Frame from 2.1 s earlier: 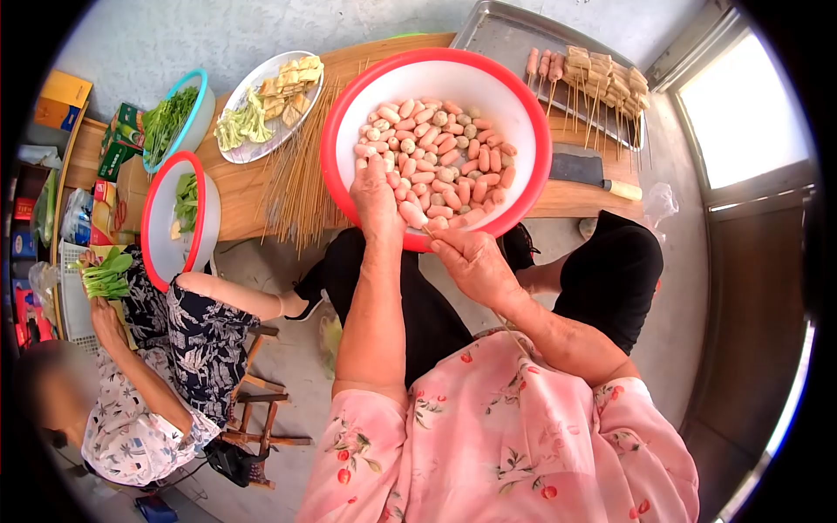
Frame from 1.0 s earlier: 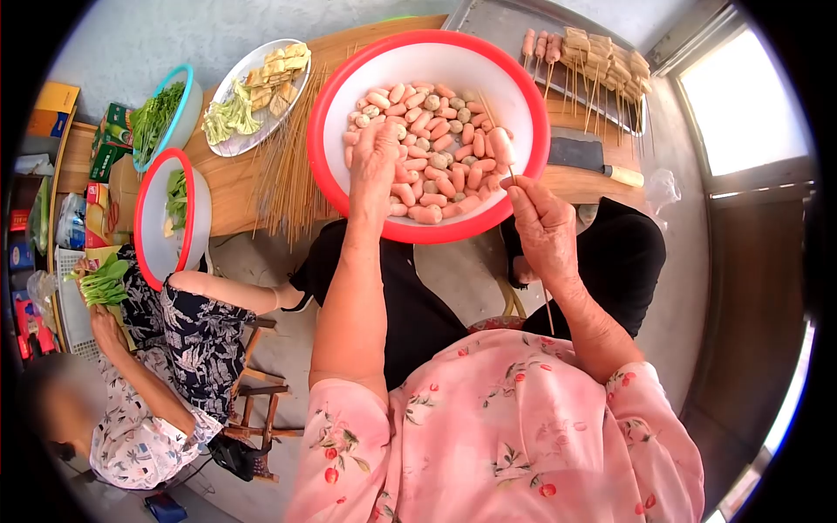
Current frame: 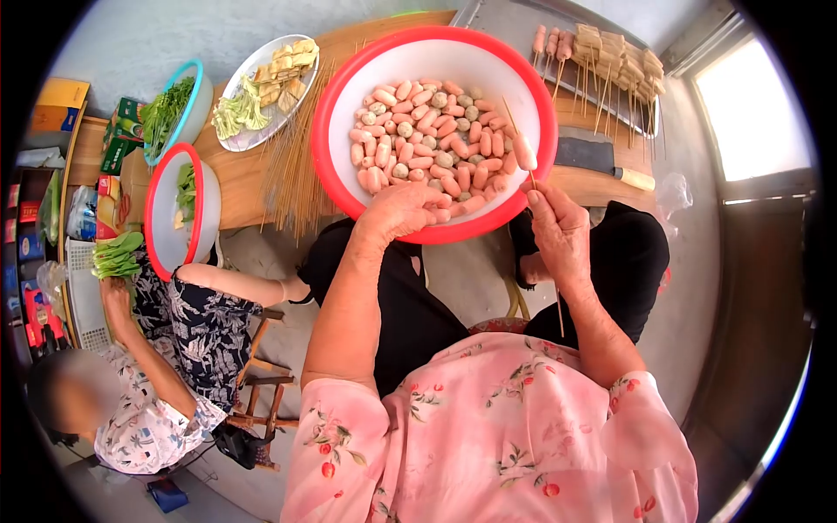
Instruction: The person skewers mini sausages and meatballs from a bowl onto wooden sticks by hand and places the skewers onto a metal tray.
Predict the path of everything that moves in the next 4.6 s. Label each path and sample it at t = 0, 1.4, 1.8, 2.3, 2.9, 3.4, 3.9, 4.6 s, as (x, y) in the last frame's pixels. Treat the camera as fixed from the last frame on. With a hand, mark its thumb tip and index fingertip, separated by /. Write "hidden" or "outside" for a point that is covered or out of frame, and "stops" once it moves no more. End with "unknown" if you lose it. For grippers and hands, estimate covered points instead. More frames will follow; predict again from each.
wooden skewer with mini sausage: (526, 157) (422, 15) (410, 46) (383, 87) (386, 98) (385, 98) (387, 96) (373, 117)
pink mini sausage: hidden (373, 113) (359, 82) (330, 84) (329, 86) (331, 85) (342, 82) (336, 93)
left hand: (434, 214)/(444, 205) (374, 113)/(369, 100) (358, 86)/(353, 70) (316, 83)/(328, 82) (315, 82)/(326, 83) (317, 81)/(328, 82) (330, 75)/(339, 77) (317, 81)/(331, 83)
right hand: (532, 196)/(527, 188) (434, 36)/(433, 46) (426, 65)/(423, 69) (411, 103)/(412, 104) (413, 116)/(412, 120) (410, 115)/(410, 119) (413, 114)/(418, 123) (398, 136)/(400, 139)

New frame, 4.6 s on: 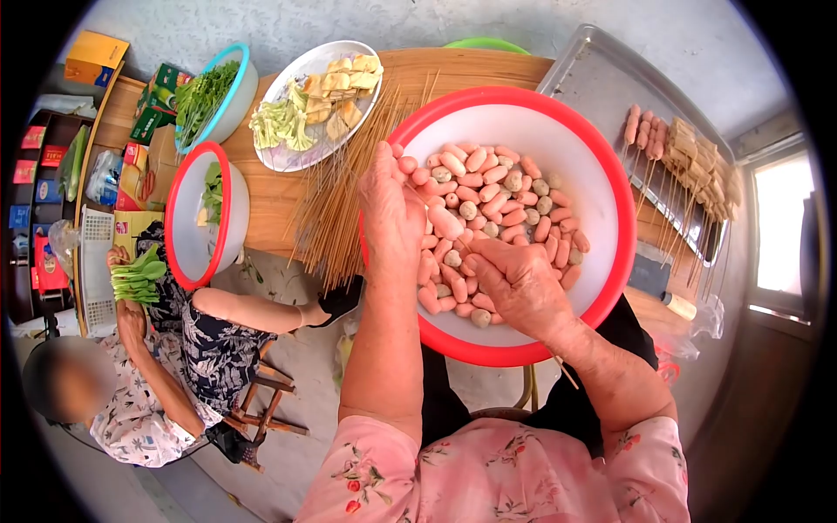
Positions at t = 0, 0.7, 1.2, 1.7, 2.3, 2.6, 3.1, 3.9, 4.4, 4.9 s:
wooden skewer with mini sausage: (449, 226) (449, 207) (444, 211) (445, 214) (446, 215) (447, 218) (441, 213) (453, 216) (450, 216) (438, 213)
pink mini sausage: (405, 166) (427, 175) (417, 176) hidden hidden hidden (421, 180) (421, 179) hidden hidden
left hand: (383, 144)/(401, 151) (420, 150)/(443, 152) (390, 137)/(424, 155) (407, 140)/(422, 157) unknown
right hand: (473, 263)/(474, 263) (469, 237)/(469, 252) (466, 252)/(468, 267) (458, 246)/(464, 259) (457, 243)/(465, 258) (457, 238)/(461, 254) (455, 235)/(453, 252) (458, 236)/(456, 243) (456, 228)/(456, 248) (446, 225)/(442, 246)

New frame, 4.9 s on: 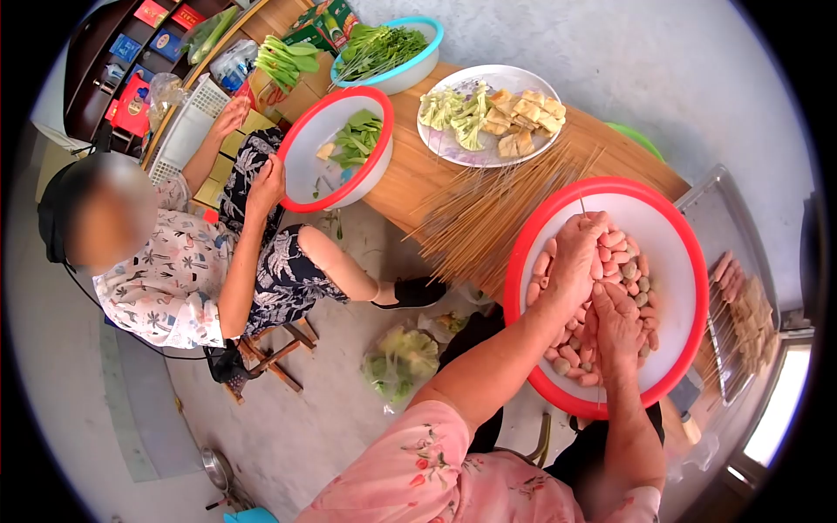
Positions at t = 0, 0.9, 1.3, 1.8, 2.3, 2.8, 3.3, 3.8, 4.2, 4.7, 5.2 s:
wooden skewer with mini sausage: (596, 275) (602, 272) (608, 265) (639, 259) (672, 260) (675, 263) (674, 264) (672, 260) (662, 257) (669, 254) (663, 248)
pink mini sausage: hidden hidden (608, 233) (640, 226) (677, 231) (680, 235) (680, 236) (676, 230) (665, 227) (674, 224) (666, 218)
left hand: (606, 209)/(599, 238) (598, 205)/(608, 237) (607, 202)/(615, 233) (618, 223)/(617, 223) (573, 246)/(580, 236) (564, 267)/(570, 265) (593, 277)/(605, 276) (589, 280)/(594, 265) (591, 279)/(593, 266) (641, 244)/(638, 241) (647, 265)/(661, 244)
right hand: (598, 286)/(587, 300) (604, 285)/(593, 300) (611, 282)/(598, 291) (639, 273)/(625, 279) (670, 275)/(652, 280) (671, 277)/(654, 282) (671, 278)/(653, 284) (670, 274)/(654, 276) (661, 271)/(645, 275) (663, 266)/(647, 269) (657, 261)/(643, 262)

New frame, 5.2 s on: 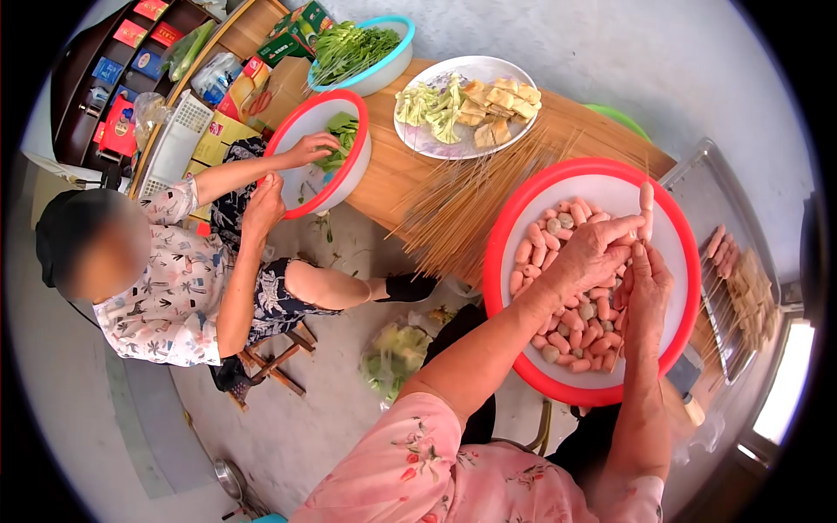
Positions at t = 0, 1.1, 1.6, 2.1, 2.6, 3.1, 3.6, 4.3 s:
wooden skewer with mini sausage: (646, 229) (573, 271) (576, 270) (576, 269) (562, 279) (564, 283) (564, 275) (560, 273)
pink mini sausage: (647, 197) (559, 236) (561, 235) (563, 235) (548, 247) (552, 249) (551, 243) (547, 238)
pink mini sausage: (625, 235) (523, 180) (533, 182) (541, 187) (524, 198) stops
left hand: (630, 247)/(643, 225) (513, 162)/(521, 178) (527, 165)/(534, 175) (538, 171)/(543, 185) (515, 159)/(531, 181) (530, 166)/(533, 187) (528, 166)/(533, 187) (524, 164)/(531, 185)
right hand: (640, 243)/(626, 244) (581, 297)/(573, 309) (581, 294)/(574, 307) (581, 294)/(569, 303) (568, 305)/(565, 312) (568, 309)/(567, 318) (567, 300)/(561, 306) (563, 298)/(562, 310)

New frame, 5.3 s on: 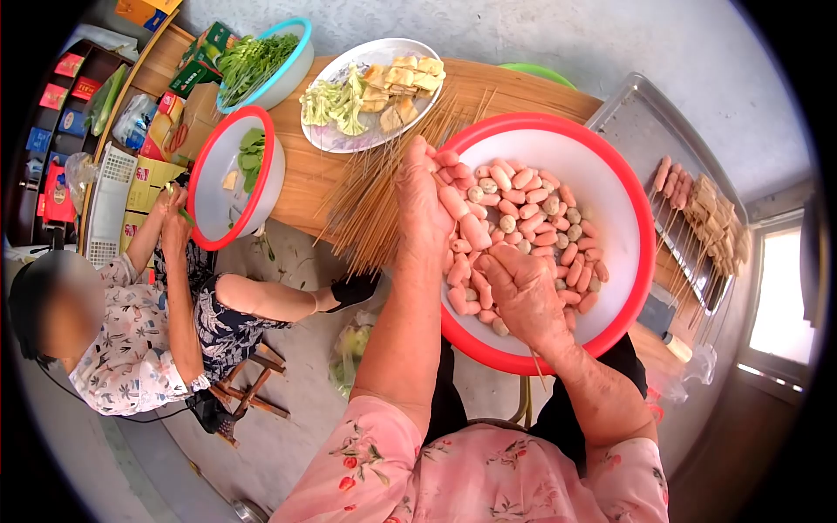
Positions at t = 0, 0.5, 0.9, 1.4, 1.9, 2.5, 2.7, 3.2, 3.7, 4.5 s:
wooden skewer with mini sausage: (476, 234) (473, 233) (472, 231) (471, 228) (492, 200) (496, 196) (492, 201) (511, 190) (513, 178) (514, 176)
pink mini sausage: (452, 203) (451, 201) (450, 199) (449, 197) (476, 163) (484, 161) (480, 166) (499, 140) stops
pink mini sausage: (430, 165) (430, 164) (430, 163) (430, 162) (458, 122) (472, 118) (470, 124) (495, 111) stops
left hand: (417, 136)/(431, 152) (419, 136)/(431, 151) (419, 136)/(433, 151) (417, 136)/(432, 151) (421, 125)/(469, 130) (481, 145)/(503, 155) (473, 142)/(504, 156) (481, 139)/(519, 156) (523, 168)/(536, 176) (528, 183)/(532, 170)
right hand: (486, 259)/(486, 273) (483, 257)/(483, 268) (481, 254)/(480, 271) (483, 252)/(481, 274) (496, 231)/(492, 233) (498, 223)/(501, 236) (494, 233)/(494, 244) (509, 219)/(506, 227) (515, 213)/(507, 218) (516, 216)/(506, 212)

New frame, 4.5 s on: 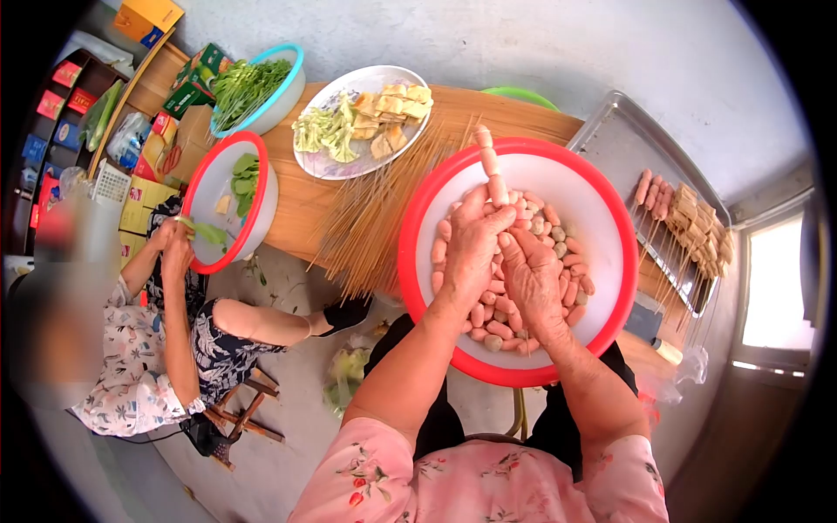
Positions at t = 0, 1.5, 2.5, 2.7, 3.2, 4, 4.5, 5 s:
wooden skewer with mini sausage: (501, 200) (474, 178) (524, 166) (595, 161) (663, 196) (654, 209) stops
pink mini sausage: (490, 162) (470, 140) (526, 124) (602, 125) (670, 179) (662, 190) stops
pink mini sausage: (484, 137) (464, 118) (527, 105) (607, 108) (674, 167) (666, 181) stops
left hand: (514, 206)/(517, 194) (473, 191)/(468, 170) (505, 198)/(507, 194) (513, 199)/(512, 194) (522, 202)/(521, 195) (504, 191)/(502, 189) (492, 199)/(499, 197) (378, 185)/(379, 182)
right hand: (504, 238)/(494, 234) (466, 309)/(464, 308) (509, 271)/(506, 274) (568, 242)/(561, 250) (653, 226)/(645, 235) (650, 256)/(642, 268) (591, 257)/(589, 248) (546, 261)/(545, 256)

